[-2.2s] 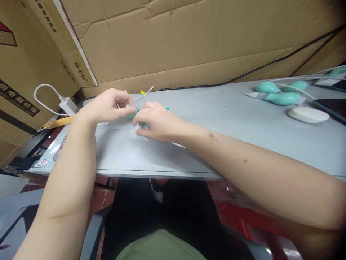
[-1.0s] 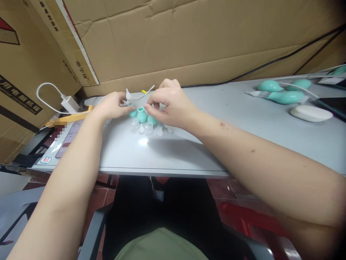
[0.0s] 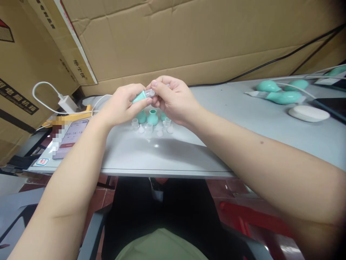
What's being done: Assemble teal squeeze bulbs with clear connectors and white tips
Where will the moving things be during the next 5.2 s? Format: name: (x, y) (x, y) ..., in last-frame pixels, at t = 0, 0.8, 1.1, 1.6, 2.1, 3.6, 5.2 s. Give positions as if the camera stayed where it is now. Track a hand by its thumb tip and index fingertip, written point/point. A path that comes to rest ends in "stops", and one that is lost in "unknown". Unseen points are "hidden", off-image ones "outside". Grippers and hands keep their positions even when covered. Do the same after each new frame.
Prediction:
teal squeeze bulb: (139, 98) (128, 116) stops
clear connector: (150, 93) (148, 103) (148, 104) hidden hidden hidden (143, 101)
left hand: (157, 99)/(147, 106) (136, 115)/(132, 113) (135, 119)/(134, 105) (136, 123)/(128, 115) (126, 134)/(129, 131) (131, 135)/(135, 131) (144, 103)/(142, 108)
right hand: (136, 75)/(151, 91) (136, 89)/(152, 99) (138, 93)/(152, 97) (136, 94)/(152, 98) (140, 97)/(152, 100) (142, 106)/(151, 107) (140, 103)/(147, 103)

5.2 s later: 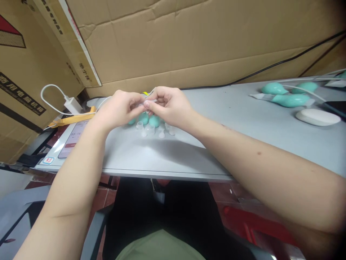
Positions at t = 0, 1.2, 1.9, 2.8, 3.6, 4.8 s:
clear connector: (145, 103) (127, 101) (135, 106) (135, 104) (136, 102) (123, 124)
left hand: (146, 105)/(144, 110) (133, 106)/(136, 106) (139, 112)/(136, 114) (147, 114)/(138, 113) (145, 112)/(136, 113) (123, 130)/(123, 125)
right hand: (142, 105)/(150, 105) (134, 117)/(134, 118) (142, 105)/(144, 111) (141, 104)/(149, 109) (144, 106)/(145, 108) (135, 116)/(135, 126)

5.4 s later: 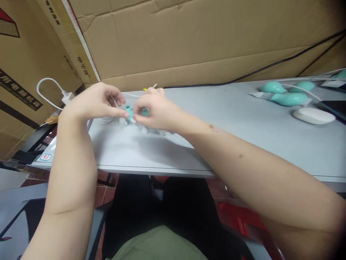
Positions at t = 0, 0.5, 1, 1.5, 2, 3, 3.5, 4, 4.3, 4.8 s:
white tip: (133, 119) (139, 94) (143, 94) (143, 90) (144, 84) (142, 83) (130, 109) (128, 124) stops
left hand: (130, 118)/(124, 108) (145, 92)/(135, 91) (142, 89)/(134, 90) (145, 85)/(133, 87) (143, 79)/(131, 85) (142, 77)/(130, 83) (133, 108)/(128, 107) (122, 118)/(125, 118) (122, 120)/(126, 120) (125, 120)/(126, 118)
right hand: (136, 113)/(138, 120) (137, 95)/(140, 97) (137, 90)/(147, 97) (142, 88)/(145, 91) (143, 84)/(141, 96) (139, 83)/(143, 87) (136, 109)/(132, 114) (134, 125)/(135, 134) (136, 124)/(136, 133) (141, 120)/(141, 127)

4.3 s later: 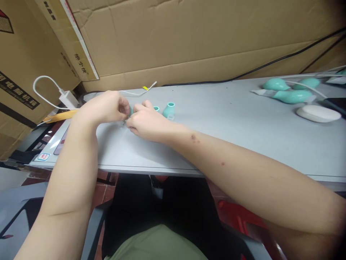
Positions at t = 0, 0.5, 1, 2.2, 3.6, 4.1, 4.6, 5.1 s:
white tip: (143, 129) (143, 129) (139, 120) (143, 88) (144, 82) (144, 83) (135, 126) (134, 130)
left hand: (121, 119)/(125, 119) (124, 119)/(125, 117) (140, 104)/(141, 97) (147, 78)/(140, 85) (141, 79)/(136, 81) (140, 78)/(135, 82) (131, 126)/(130, 125) (132, 132)/(132, 129)
right hand: (135, 123)/(135, 132) (140, 119)/(140, 126) (141, 116)/(143, 120) (132, 84)/(145, 87) (144, 79)/(148, 80) (141, 85)/(147, 86) (143, 120)/(139, 126) (145, 126)/(148, 135)

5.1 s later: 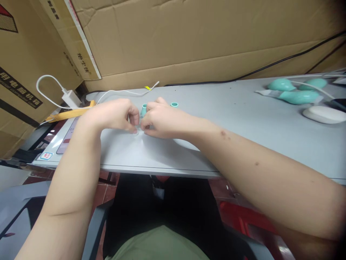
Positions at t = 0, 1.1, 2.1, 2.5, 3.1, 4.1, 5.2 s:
clear connector: (140, 126) (143, 113) (146, 100) (144, 100) (146, 101) (145, 105) (142, 109)
left hand: (134, 132)/(134, 129) (139, 111)/(137, 111) (150, 87)/(138, 94) (148, 88)/(139, 94) (152, 87)/(141, 95) (157, 88)/(144, 100) (155, 95)/(139, 102)
right hand: (147, 126)/(150, 135) (145, 110)/(145, 108) (150, 97)/(152, 99) (150, 95)/(151, 98) (148, 95)/(153, 99) (154, 99)/(155, 101) (144, 104)/(152, 104)

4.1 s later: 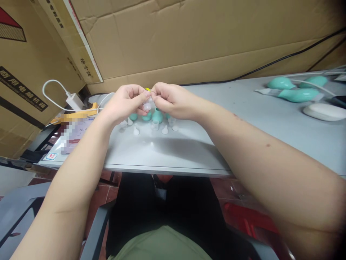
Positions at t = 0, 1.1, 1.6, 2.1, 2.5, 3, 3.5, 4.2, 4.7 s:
clear connector: (147, 105) (144, 110) (141, 112) (140, 124) stops
clear connector: (156, 126) (156, 126) (156, 126) (155, 126) (155, 126) (155, 126) (152, 97) (152, 105) (152, 103)
left hand: (158, 90)/(146, 101) (157, 96)/(141, 103) (149, 105)/(139, 109) (141, 122)/(139, 119) (140, 121)/(140, 121) unknown
right hand: (155, 100)/(157, 102) (145, 105)/(153, 105) (151, 105)/(156, 104) (146, 120)/(150, 125) (148, 119)/(150, 124) (153, 125)/(151, 127) (147, 102)/(150, 93) (160, 104)/(159, 110) (156, 104)/(160, 110)

